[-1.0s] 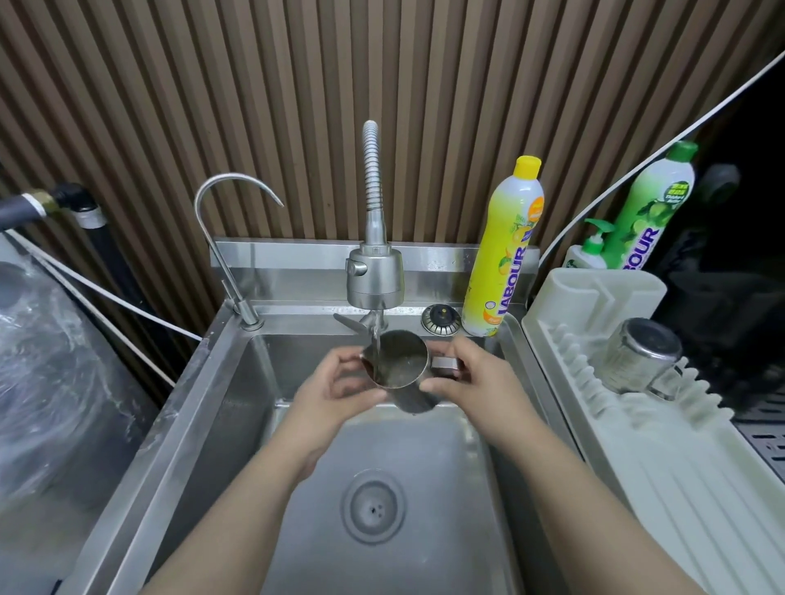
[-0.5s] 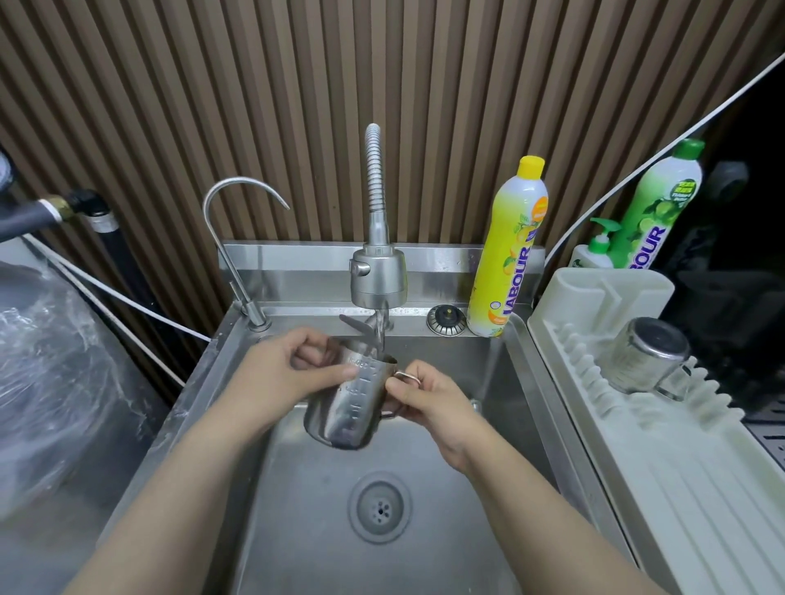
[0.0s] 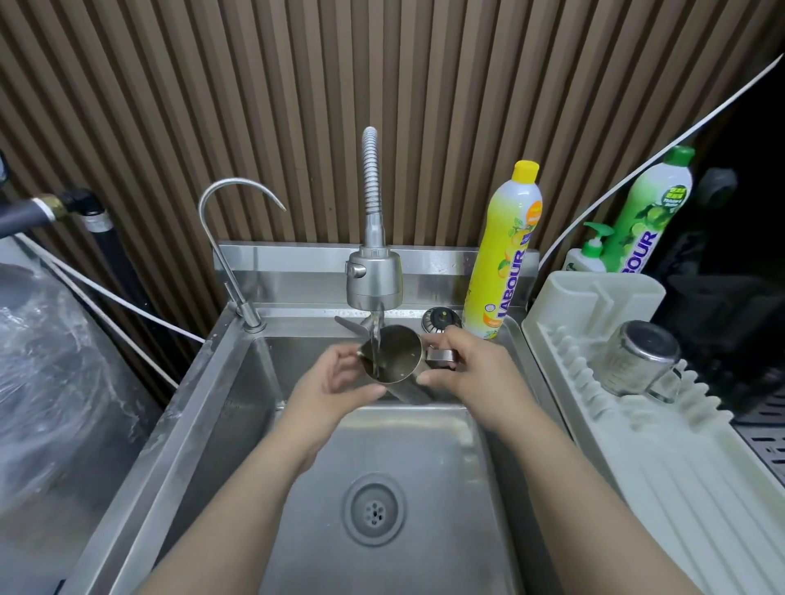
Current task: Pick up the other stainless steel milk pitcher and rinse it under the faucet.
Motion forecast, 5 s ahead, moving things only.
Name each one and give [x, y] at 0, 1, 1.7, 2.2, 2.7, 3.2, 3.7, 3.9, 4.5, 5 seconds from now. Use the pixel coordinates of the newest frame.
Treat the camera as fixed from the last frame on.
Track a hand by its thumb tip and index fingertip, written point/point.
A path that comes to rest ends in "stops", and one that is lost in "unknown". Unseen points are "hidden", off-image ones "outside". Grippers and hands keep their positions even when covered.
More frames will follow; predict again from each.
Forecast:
stainless steel milk pitcher with measuring marks: [397, 362] [399, 360] [356, 399] [387, 347] [345, 382] [405, 380] [370, 384] [371, 448] [377, 524] [494, 425]
left hand: [385, 400]/[371, 358] [382, 396]/[372, 351] [356, 374]/[333, 351] [378, 387]/[363, 332] [353, 371]/[334, 330] [387, 406]/[370, 364] [356, 406]/[346, 357] [355, 456]/[355, 425] [371, 523]/[367, 499] [479, 417]/[481, 414]
right hand: [415, 377]/[417, 354] [416, 372]/[435, 361] [386, 382]/[419, 378] [409, 369]/[412, 347] [377, 383]/[410, 380] [418, 381]/[450, 363] [397, 392]/[415, 379] [391, 441]/[415, 435] [398, 494]/[416, 507] [520, 460]/[527, 424]

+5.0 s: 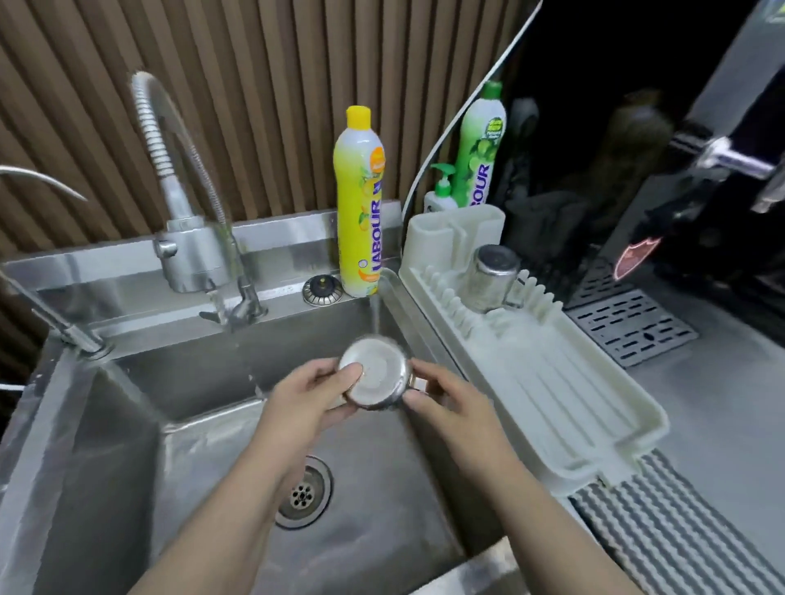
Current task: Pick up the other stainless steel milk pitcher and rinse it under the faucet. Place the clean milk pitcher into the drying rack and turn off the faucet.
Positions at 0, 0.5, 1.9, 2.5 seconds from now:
stainless steel milk pitcher with measuring marks: [375, 372] [529, 315] [522, 323] [522, 323]
left hand: [357, 369]/[360, 366] [520, 293]/[516, 294] [223, 426]/[223, 429] [211, 314]/[219, 315]
right hand: [399, 394]/[402, 361] [555, 302]/[543, 304] [313, 397]/[312, 385] [305, 345]/[302, 338]

